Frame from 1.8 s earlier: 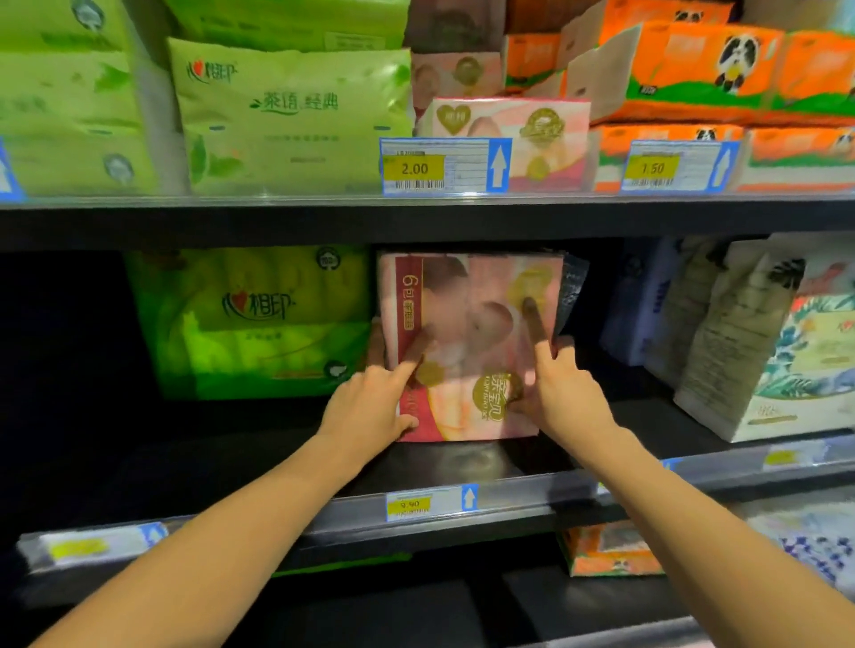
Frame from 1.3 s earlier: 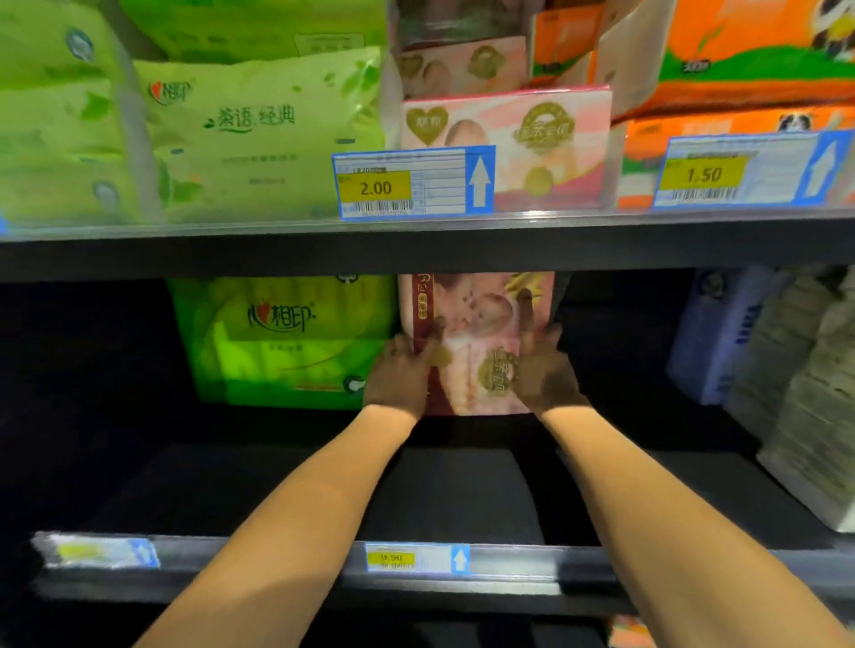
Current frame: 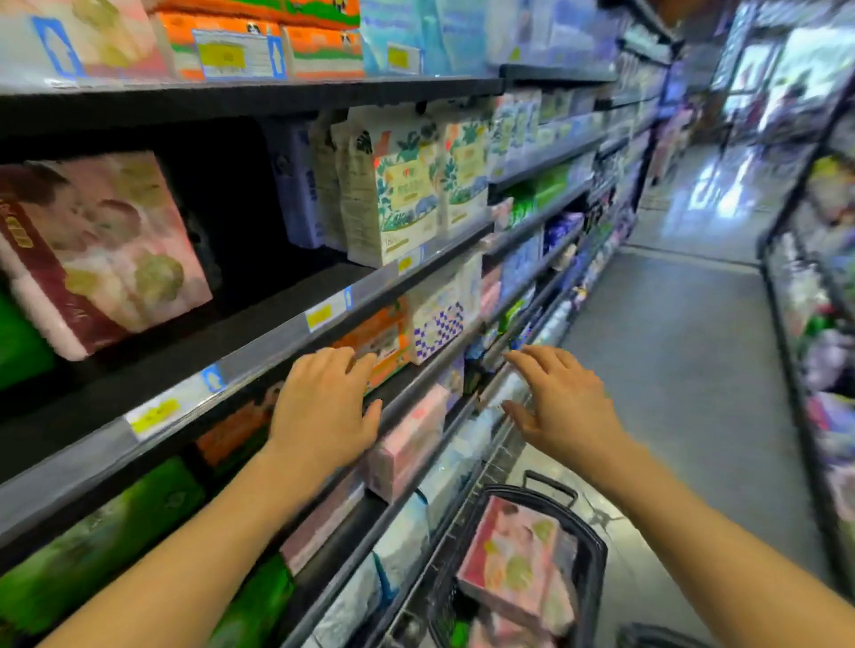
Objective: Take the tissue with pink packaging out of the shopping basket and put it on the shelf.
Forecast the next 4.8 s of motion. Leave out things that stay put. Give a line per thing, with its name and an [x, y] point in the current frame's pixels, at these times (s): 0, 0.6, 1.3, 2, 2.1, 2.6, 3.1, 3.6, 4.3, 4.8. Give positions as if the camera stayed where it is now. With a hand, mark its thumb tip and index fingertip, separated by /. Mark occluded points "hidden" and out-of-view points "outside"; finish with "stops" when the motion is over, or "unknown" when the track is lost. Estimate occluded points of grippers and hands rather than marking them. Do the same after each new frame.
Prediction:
pink tissue pack with baby picture: [510, 554] [510, 554] [510, 554] [516, 558] [515, 560] [515, 569] [517, 565] [559, 406] [503, 152] [316, 193]
left hand: [376, 408]/[364, 371] [503, 460]/[504, 436] [505, 551]/[498, 527] [502, 556]/[488, 535] [502, 559]/[485, 536] [500, 573]/[473, 543] [499, 572]/[482, 538] [531, 427]/[515, 387] [434, 214]/[407, 135] [243, 259]/[178, 194]
right hand: [505, 412]/[509, 362] [614, 493]/[621, 454] [556, 579]/[565, 553] [539, 568]/[553, 569] [538, 576]/[559, 579] [540, 594]/[550, 578] [527, 588]/[550, 566] [572, 438]/[597, 409] [520, 221]/[582, 141] [366, 249]/[391, 186]

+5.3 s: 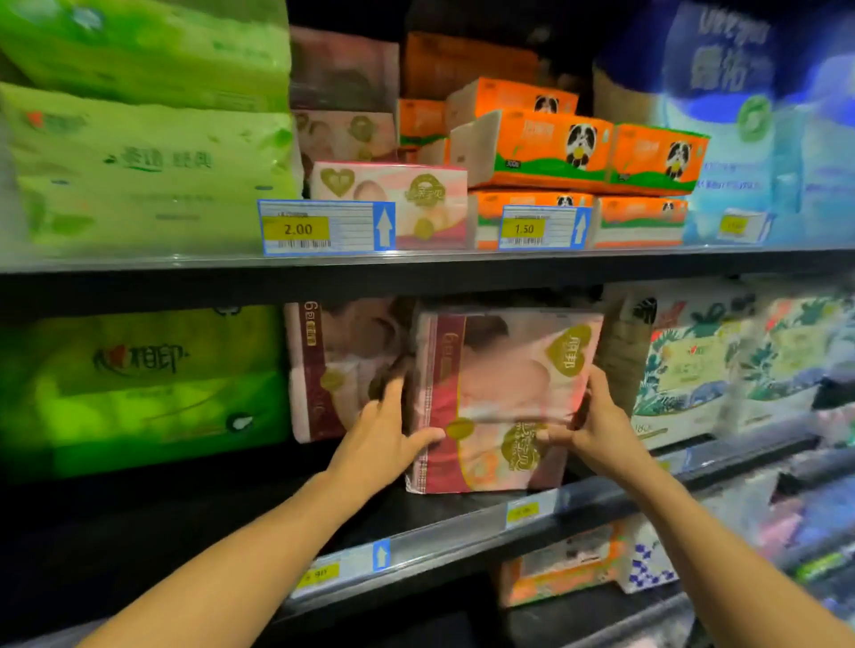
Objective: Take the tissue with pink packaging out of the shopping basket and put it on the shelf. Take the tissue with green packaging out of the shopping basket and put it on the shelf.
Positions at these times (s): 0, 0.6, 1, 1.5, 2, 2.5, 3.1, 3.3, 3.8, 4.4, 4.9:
pink tissue pack with baby picture: [501, 398] [519, 365] [487, 353] [483, 345] stops
left hand: [445, 430]/[396, 371] [479, 422]/[487, 385] [439, 389]/[465, 353] [480, 403]/[467, 386] [630, 564]/[620, 506] outside unknown
right hand: [538, 436]/[567, 368] [576, 432]/[559, 397] [523, 390]/[507, 342] [565, 407]/[575, 369] outside unknown

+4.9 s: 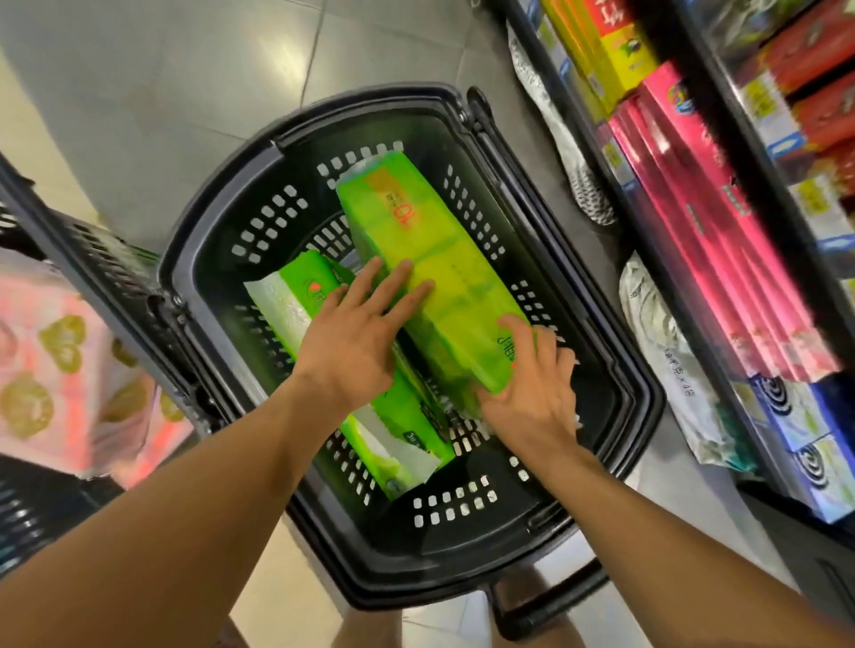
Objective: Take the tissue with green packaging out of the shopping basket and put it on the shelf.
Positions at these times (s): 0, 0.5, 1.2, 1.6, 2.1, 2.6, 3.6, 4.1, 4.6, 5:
left hand: [391, 345]/[425, 269] [247, 262]/outside unknown

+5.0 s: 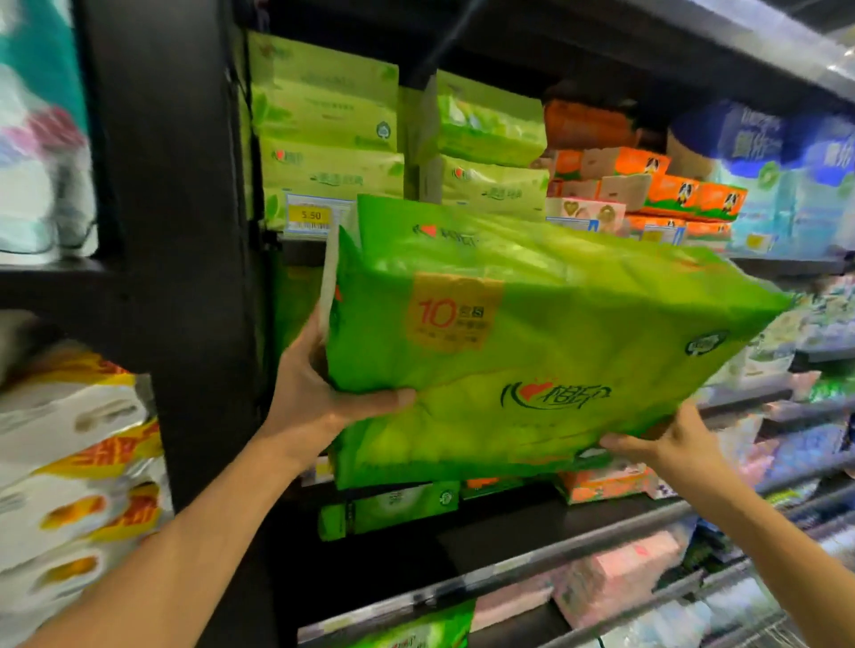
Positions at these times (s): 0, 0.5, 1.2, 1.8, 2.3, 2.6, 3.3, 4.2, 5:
long lime-green tissue multipack: [534, 350] [456, 340] [436, 344] [388, 332] stops
left hand: [414, 400]/[369, 308] [354, 393]/[324, 347] [372, 417]/[380, 331] [326, 400]/[343, 325] [335, 381]/[324, 346] [398, 380]/[390, 339] outside/[805, 624] outside outside
right hand: [592, 450]/[621, 381] [500, 392]/[523, 334] [469, 395]/[508, 314] [433, 370]/[444, 304] [452, 371]/[457, 308] [525, 383]/[532, 346] outside outside outside

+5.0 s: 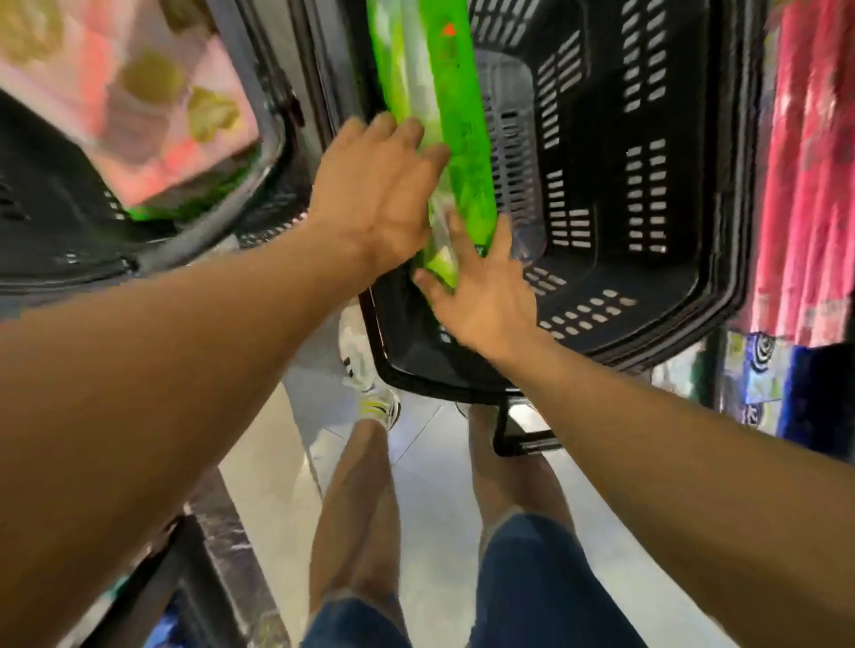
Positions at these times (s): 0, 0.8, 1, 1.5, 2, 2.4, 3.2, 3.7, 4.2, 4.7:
green tissue pack with white circle label: [438, 127] [734, 44] hidden hidden hidden hidden hidden hidden hidden hidden
left hand: [413, 200]/[425, 161] [498, 70]/outside unknown
right hand: [418, 270]/[456, 204] outside unknown

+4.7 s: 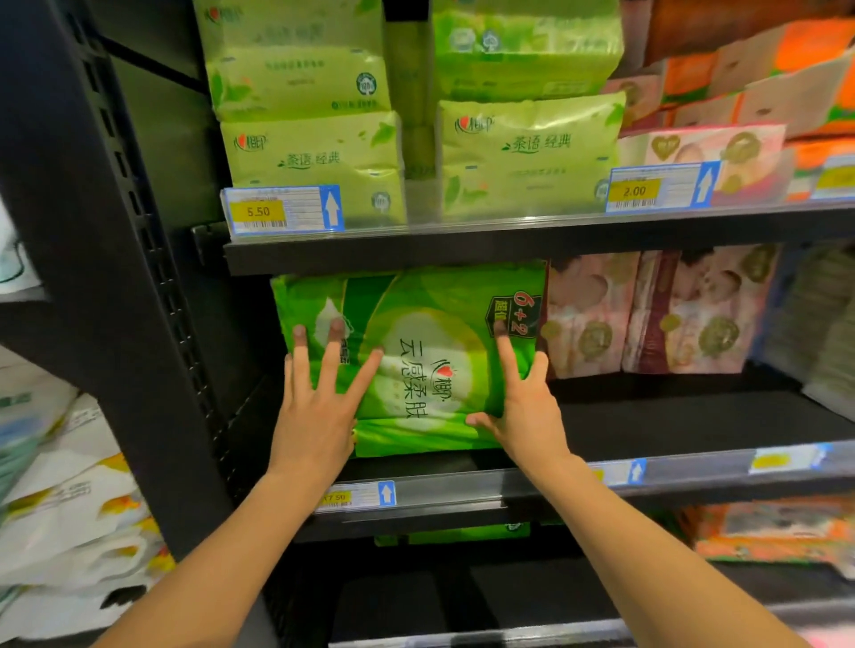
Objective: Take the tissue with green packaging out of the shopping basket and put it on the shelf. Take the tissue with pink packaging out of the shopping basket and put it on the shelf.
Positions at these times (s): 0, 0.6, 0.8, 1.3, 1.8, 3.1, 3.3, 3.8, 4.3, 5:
green tissue pack with white circle label: [414, 361] [387, 376] stops
left hand: [342, 428]/[369, 347] [417, 427]/[418, 358] [515, 497]/[518, 435] outside outside outside outside outside outside [725, 384]/[702, 267]
right hand: [464, 420]/[504, 328] [559, 461]/[566, 382] [684, 562]/[694, 483] outside outside outside outside outside unknown

